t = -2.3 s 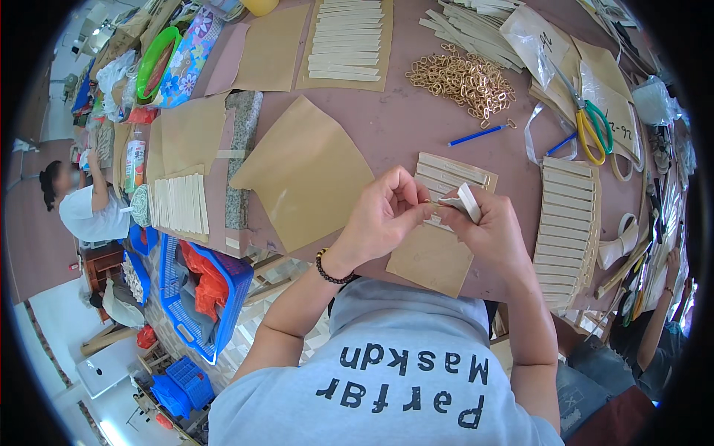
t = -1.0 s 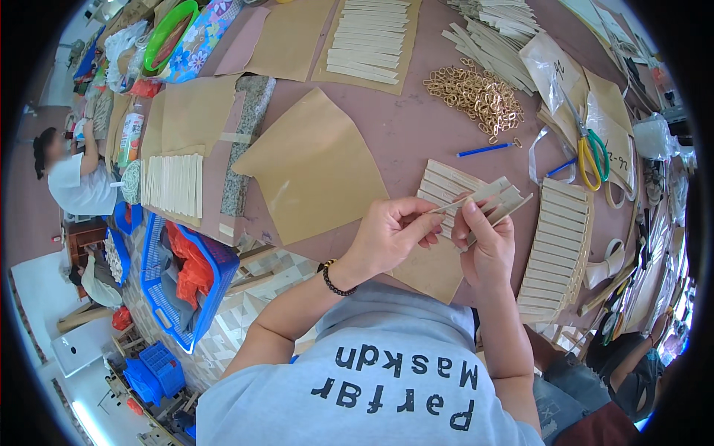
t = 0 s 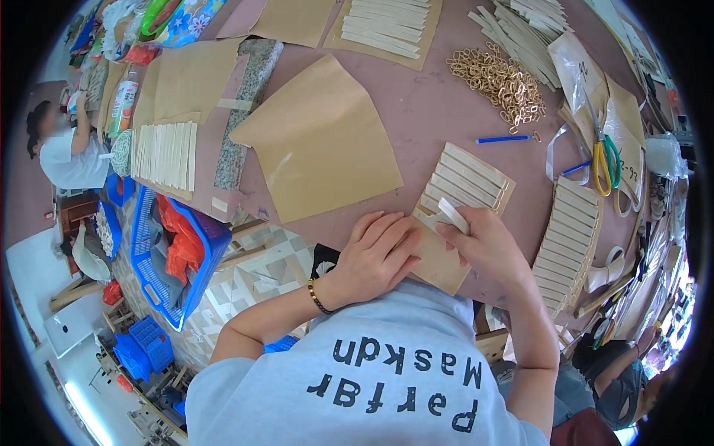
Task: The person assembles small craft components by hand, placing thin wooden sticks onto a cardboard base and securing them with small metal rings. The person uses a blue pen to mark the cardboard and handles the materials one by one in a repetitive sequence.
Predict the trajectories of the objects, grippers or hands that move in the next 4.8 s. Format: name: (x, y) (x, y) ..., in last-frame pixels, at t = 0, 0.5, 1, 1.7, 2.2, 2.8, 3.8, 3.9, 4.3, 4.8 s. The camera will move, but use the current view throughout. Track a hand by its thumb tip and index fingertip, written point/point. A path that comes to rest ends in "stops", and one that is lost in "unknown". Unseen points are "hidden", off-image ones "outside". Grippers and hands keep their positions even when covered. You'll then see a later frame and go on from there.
thin beige strip: (437, 226) (441, 227) (444, 227) (460, 224) stops
thin beige strip: (452, 214) (460, 208) (485, 229) (509, 210) (509, 214) (484, 199) (475, 199) (475, 199) (471, 203) (469, 185)
thin beige strip: (453, 215) (461, 210) (486, 231) (514, 227) (522, 215) (502, 220) (499, 218) (496, 218) (493, 218) (556, 221)
thin beige strip: (455, 217) (463, 212) (487, 232) (530, 227) (537, 226) (506, 226) (501, 220) (498, 220) (495, 220) (554, 234)
small gold ring: hidden hidden hidden hidden hidden (458, 171) (455, 195) (453, 194) (454, 200) (441, 189)
left hand: (413, 261)/(415, 237) (413, 262)/(417, 236) (410, 263)/(415, 235) (437, 231)/(445, 211) (493, 121)/(487, 115) (449, 177)/(449, 170) (444, 198)/(441, 192) (444, 198)/(445, 193) (441, 206)/(447, 197) (435, 190)/(429, 183)
right hand: (444, 229)/(452, 240) (448, 227)/(453, 236) (468, 242)/(474, 239) (505, 218)/(492, 212) (513, 204)/(499, 203) (479, 199)/(484, 197) (469, 205)/(476, 200) (467, 206)/(473, 200) (464, 209)/(470, 201) (538, 192)/(528, 184)

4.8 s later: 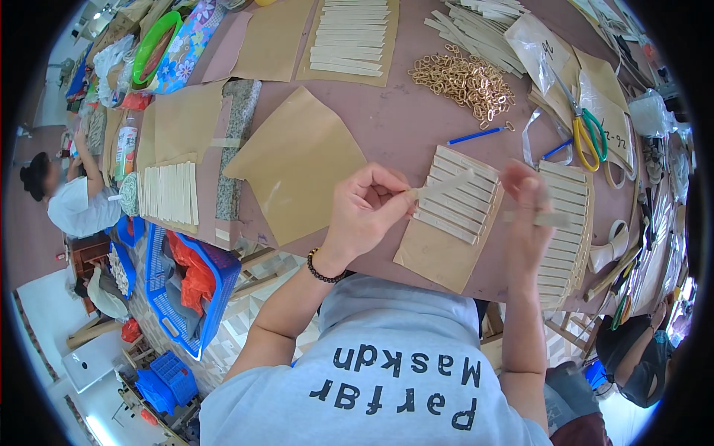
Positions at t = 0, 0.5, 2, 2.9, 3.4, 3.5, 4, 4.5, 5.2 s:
thin beige strip: (443, 186) (471, 185) (433, 236) (440, 235) stops
thin beige strip: (538, 205) (492, 201) (459, 230) (476, 230) (480, 234) (475, 236) (498, 217) (492, 203) (471, 193)
thin beige strip: (538, 219) (508, 214) (469, 230) (485, 233) (483, 236) (477, 238) (514, 224) (517, 206) (505, 214)
left hand: (411, 196)/(404, 190) (426, 211)/(425, 203) (411, 273)/(414, 254) (409, 273)/(412, 253) (407, 272)/(411, 250) (409, 272)/(414, 248) (484, 130)/(476, 126) (479, 128)/(476, 121) (441, 173)/(438, 172)
right hand: (514, 180)/(504, 174) (465, 188)/(453, 187) (445, 239)/(449, 253) (457, 244)/(460, 247) (465, 246)/(476, 240) (465, 246)/(478, 235) (497, 200)/(475, 202) (496, 187)/(476, 195) (465, 196)/(467, 188)

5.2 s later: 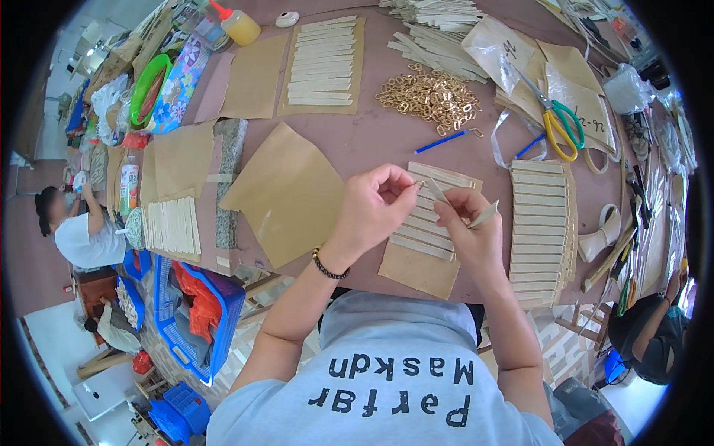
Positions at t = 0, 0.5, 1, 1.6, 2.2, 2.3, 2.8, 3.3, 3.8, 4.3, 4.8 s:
thin beige strip: (446, 202) (431, 208) (424, 211) (424, 212) (422, 216) (422, 216) (425, 214) (436, 197) (425, 223) (407, 257) (411, 256)
thin beige strip: (482, 217) (468, 223) (466, 224) (459, 225) (466, 218) (466, 218) (504, 212) (484, 220) (470, 240) (445, 246) (444, 246)
small gold ring: (421, 183) (414, 190) (408, 193) (413, 200) (415, 217) (415, 217) hidden hidden hidden hidden hidden
left hand: (415, 187)/(411, 187) (409, 197)/(405, 193) (403, 203)/(400, 197) (408, 211)/(406, 208) (400, 223)/(407, 215) (403, 224)/(409, 215) (399, 220)/(397, 213) (402, 218)/(402, 211) (416, 270)/(413, 250) (395, 291)/(393, 272) (394, 291)/(393, 272)
right hand: (440, 205)/(442, 198) (428, 211)/(433, 208) (426, 214)/(431, 211) (421, 214)/(426, 209) (423, 222)/(424, 213) (423, 222)/(423, 214) (463, 191)/(457, 188) (445, 199)/(434, 198) (437, 227)/(425, 225) (419, 258)/(423, 268) (419, 260)/(421, 265)

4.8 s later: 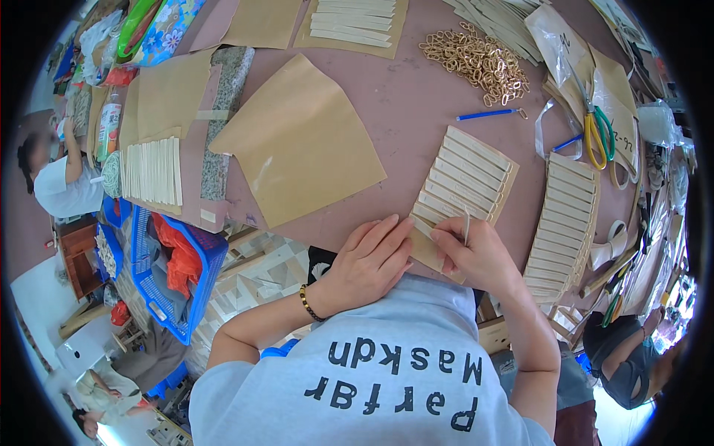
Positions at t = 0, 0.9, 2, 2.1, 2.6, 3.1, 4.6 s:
thin beige strip: (466, 226) (496, 230) (477, 216) (470, 219) (453, 190) (452, 188) (450, 198)
small gold ring: hidden hidden (467, 173) (462, 176) (437, 167) (445, 180) hidden
left hand: (402, 265)/(407, 245) (440, 193)/(439, 180) (458, 184)/(455, 174) (450, 184)/(448, 175) (426, 179)/(424, 171) (434, 190)/(435, 184) (424, 202)/(419, 189)
right hand: (439, 237)/(437, 242) (470, 234)/(494, 222) (472, 201)/(469, 184) (466, 202)/(465, 188) (455, 198)/(461, 192) (451, 195)/(459, 190) (454, 205)/(468, 178)

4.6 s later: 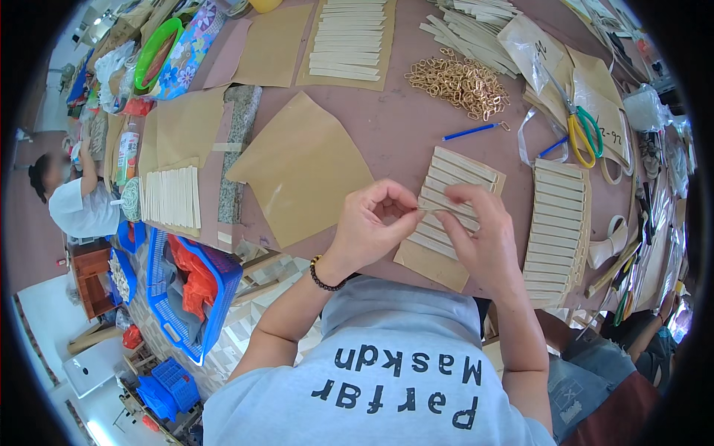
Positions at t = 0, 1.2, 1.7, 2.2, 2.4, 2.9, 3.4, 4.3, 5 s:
cardboard base with rows of strips: (450, 221) (450, 222) (459, 200) (455, 205) stops
thin beige strip: (441, 211) (484, 236) (476, 215) (431, 240) (430, 239) (436, 241) stops
small bunch of beige strips: (344, 72) (344, 72) (344, 72) (344, 72) (344, 72) (344, 72) (344, 72) (356, 79) (373, 80)
left hand: (417, 217)/(412, 205) (432, 265)/(439, 247) (435, 247)/(442, 227) (411, 281)/(413, 253) (411, 281)/(413, 253) (411, 279)/(412, 253) (415, 276)/(417, 239) (375, 107)/(358, 86) (381, 214)/(392, 201)
right hand: (445, 217)/(456, 191) (484, 239)/(484, 234) (476, 217)/(476, 216) (437, 241)/(439, 246) (437, 238)/(439, 245) (454, 248)/(455, 250) (463, 252)/(472, 252) (449, 245)/(456, 234) (410, 176)/(395, 179)

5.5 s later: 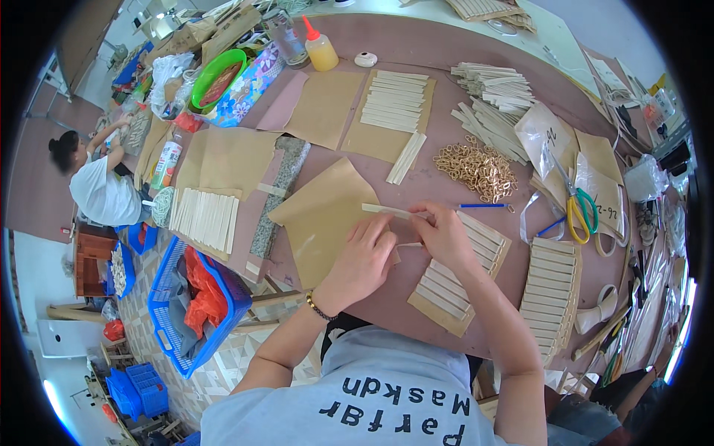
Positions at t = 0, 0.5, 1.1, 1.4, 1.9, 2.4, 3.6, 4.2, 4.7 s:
thin beige strip: (393, 212) (396, 211) (442, 232) (466, 249) (456, 290) (466, 281) (451, 262) (451, 265) (450, 270)
thin beige strip: (404, 245) (403, 228) (401, 209) (407, 207) (394, 209) stops
left hand: (389, 251)/(390, 243) (391, 246)/(394, 229) (387, 222)/(391, 210) (407, 221)/(407, 211) (461, 253)/(465, 248) (468, 188)/(464, 185) (437, 255)/(438, 252) (435, 260)/(435, 260) (434, 273)/(435, 264)
right hand: (413, 220)/(413, 212) (413, 239)/(401, 218) (457, 246)/(458, 237) (468, 263)/(471, 257) (455, 280)/(453, 273) (466, 276)/(464, 272) (451, 268)/(457, 263) (450, 269)/(455, 264) (448, 274)/(451, 266)

